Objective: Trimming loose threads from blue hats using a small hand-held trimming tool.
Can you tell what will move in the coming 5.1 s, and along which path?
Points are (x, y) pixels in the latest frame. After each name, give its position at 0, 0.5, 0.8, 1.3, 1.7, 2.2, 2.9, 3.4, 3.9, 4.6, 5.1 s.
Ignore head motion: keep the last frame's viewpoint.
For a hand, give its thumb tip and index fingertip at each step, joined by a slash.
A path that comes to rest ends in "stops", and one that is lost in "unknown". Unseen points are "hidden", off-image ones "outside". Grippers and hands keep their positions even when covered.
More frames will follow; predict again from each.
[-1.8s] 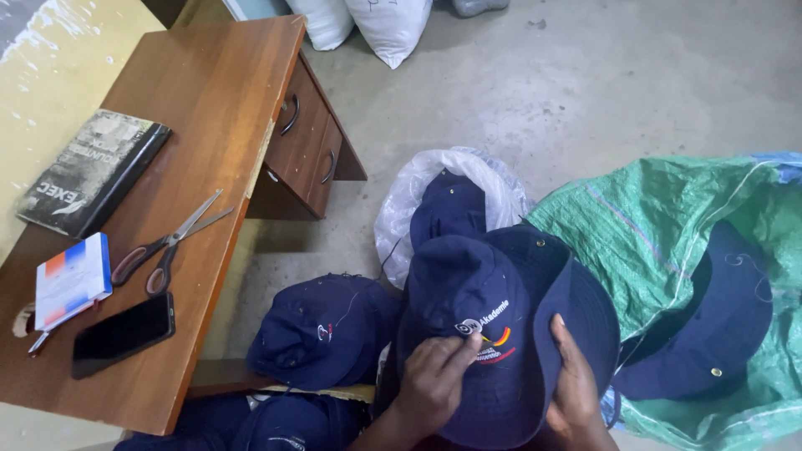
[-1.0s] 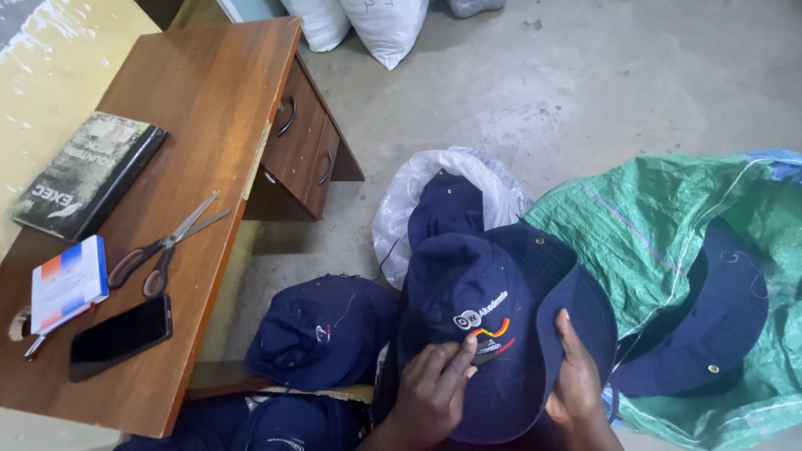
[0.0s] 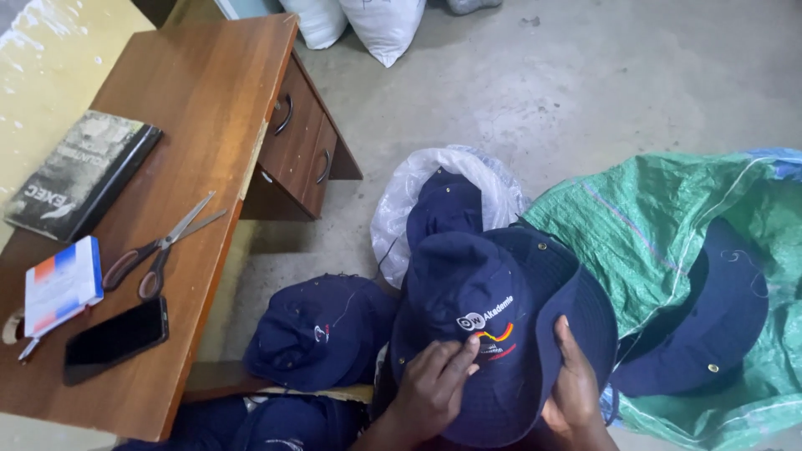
navy bucket hat with embroidered logos: (494, 326) (494, 328) (493, 328) (495, 328) (496, 326) (501, 310) (508, 316) (506, 320) (504, 320) (505, 320) (507, 326)
small purple thread snips: hidden (462, 359) (466, 361) (459, 360) (444, 353) (427, 346) (456, 368) (415, 345) (433, 352) (441, 347) (445, 352)
left hand: (471, 362)/(475, 339) (463, 360)/(474, 341) (470, 359)/(476, 334) (450, 356)/(480, 333) (458, 350)/(474, 327) (458, 332)/(445, 340) (466, 370)/(453, 344) (428, 358)/(455, 349) (445, 362)/(454, 347) (451, 353)/(456, 341) (460, 353)/(465, 345)
right hand: (560, 318)/(526, 310) (551, 322)/(509, 315) (530, 338)/(523, 322) (534, 332)/(519, 319) (540, 329)/(543, 323) (490, 293)/(486, 290) (512, 371)/(518, 344) (522, 389)/(522, 355) (519, 377)/(518, 347) (517, 380)/(507, 345) (513, 363)/(515, 323)

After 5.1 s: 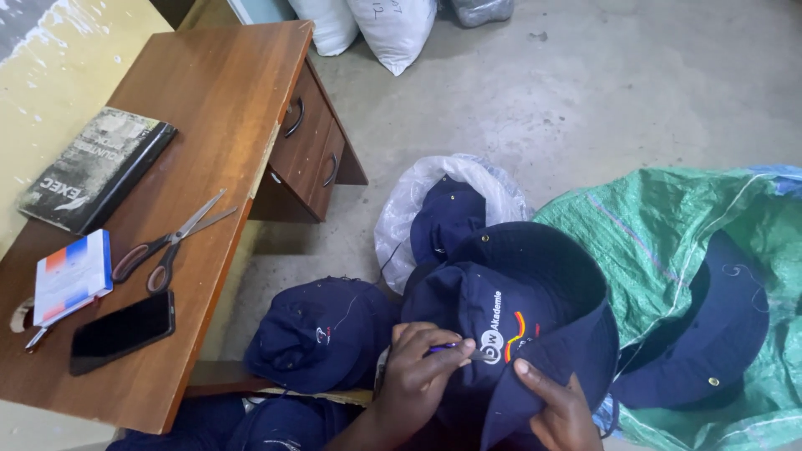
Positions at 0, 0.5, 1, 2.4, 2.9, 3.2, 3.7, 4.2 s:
small purple thread snips: (451, 351) (456, 350) (453, 347) (459, 345) (455, 352) (463, 361) (472, 370) (476, 373)
left hand: (465, 352)/(471, 343) (464, 353)/(471, 340) (465, 354)/(470, 339) (471, 348)/(473, 338) (472, 352)/(472, 337) (476, 362)/(471, 344) (486, 374)/(479, 355) (486, 377)/(480, 358)
right hand: (517, 364)/(519, 326) (514, 372)/(528, 334) (516, 389)/(529, 344) (509, 370)/(513, 341) (508, 372)/(516, 338) (507, 372)/(511, 337) (509, 406)/(511, 373) (503, 375)/(501, 351)

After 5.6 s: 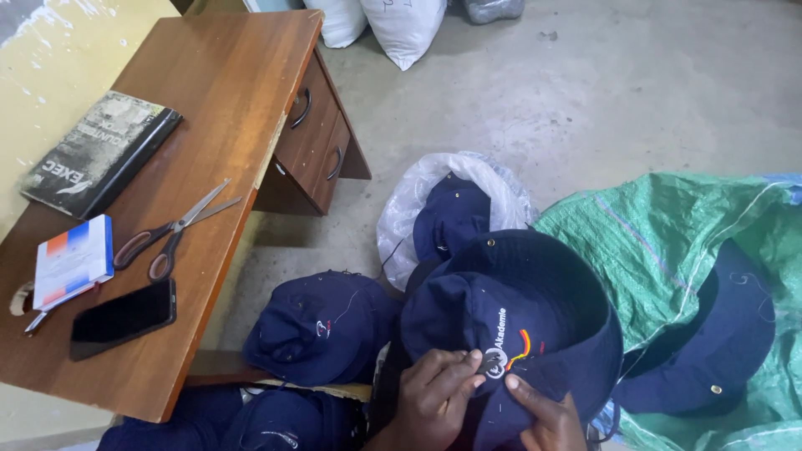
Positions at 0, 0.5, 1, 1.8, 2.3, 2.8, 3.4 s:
small purple thread snips: (476, 366) (471, 364) (468, 364) (464, 370) (472, 376) (456, 372) (470, 364)
right hand: (512, 396)/(514, 364) (505, 387)/(515, 356) (503, 380)/(506, 352) (509, 382)/(514, 349) (512, 382)/(517, 351) (503, 386)/(510, 359) (502, 390)/(505, 356)

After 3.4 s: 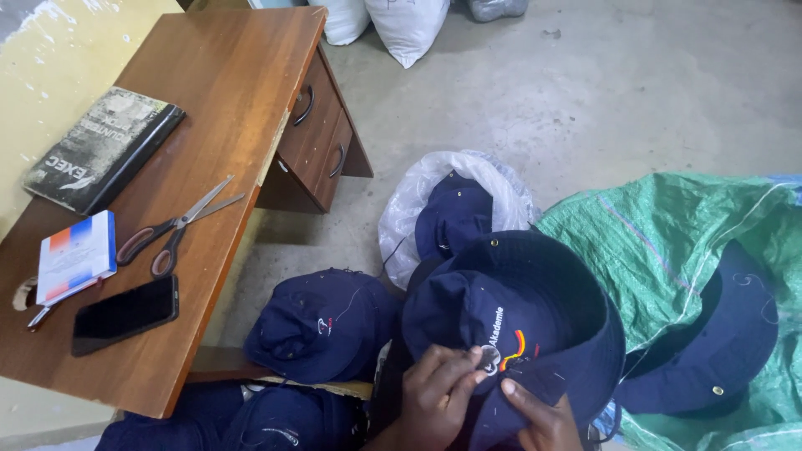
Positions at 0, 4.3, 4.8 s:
small purple thread snips: (474, 363) (397, 323) (422, 348)
left hand: (480, 369)/(477, 352) (394, 329)/(430, 314) (523, 384)/(537, 378)

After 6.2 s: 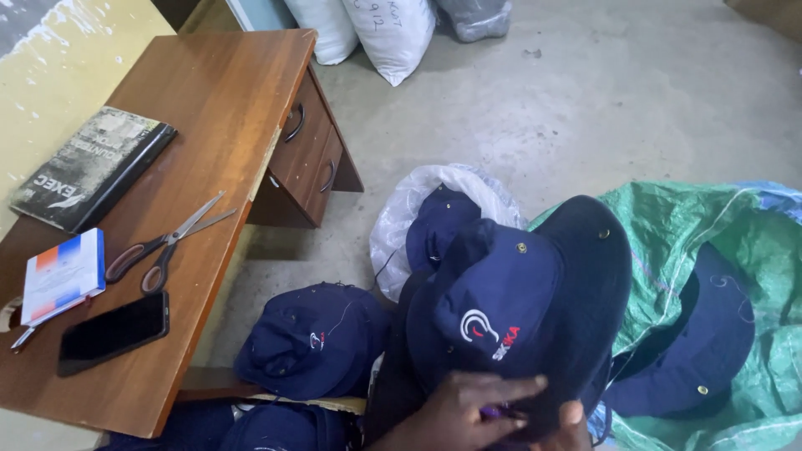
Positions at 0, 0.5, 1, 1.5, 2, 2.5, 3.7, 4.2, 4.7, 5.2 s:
small purple thread snips: (497, 411) (478, 386) (471, 363) stops
left hand: (525, 424)/(541, 379) (490, 394)/(488, 348) (492, 375)/(491, 347) (491, 373)/(491, 346) (489, 376)/(492, 350) (483, 373)/(487, 348) (484, 367)/(490, 354) (487, 373)/(489, 353) stops
right hand: (561, 400)/(511, 363) (523, 350)/(515, 324) (518, 359)/(536, 320) (517, 360)/(533, 322) (516, 364)/(533, 328) (512, 364)/(524, 327) (511, 365)/(527, 327) (515, 364)/(525, 329) (513, 363)/(523, 327) (512, 364)/(521, 333)

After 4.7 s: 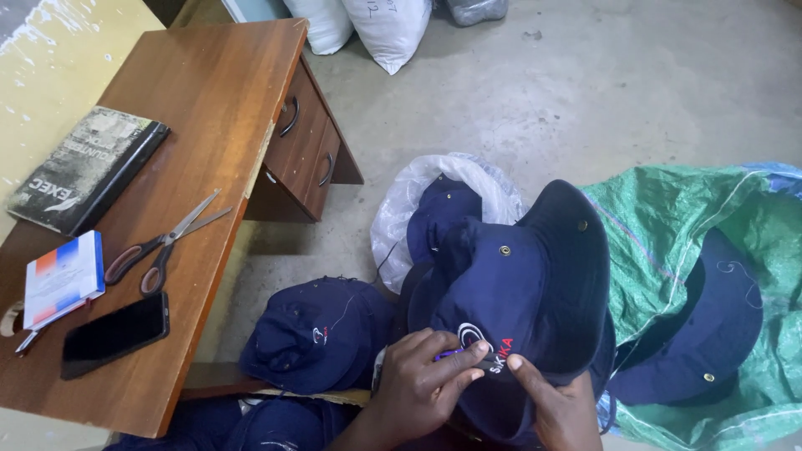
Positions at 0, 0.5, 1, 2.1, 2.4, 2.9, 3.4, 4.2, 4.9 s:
navy bucket hat with embroidered logos: (516, 304) (515, 305) (515, 307) (515, 308) (517, 308) (502, 310) (491, 311) (486, 330) (491, 321)
small purple thread snips: (464, 358) (462, 358) (463, 359) (462, 357) (463, 357) (432, 342) (399, 313) (446, 360) (442, 370)
left hand: (481, 367)/(485, 347) (482, 369)/(486, 347) (482, 369)/(485, 348) (481, 362)/(485, 350) (483, 362)/(484, 348) (456, 340)/(447, 337) (394, 298)/(417, 284) (472, 375)/(499, 337) (467, 384)/(496, 360)

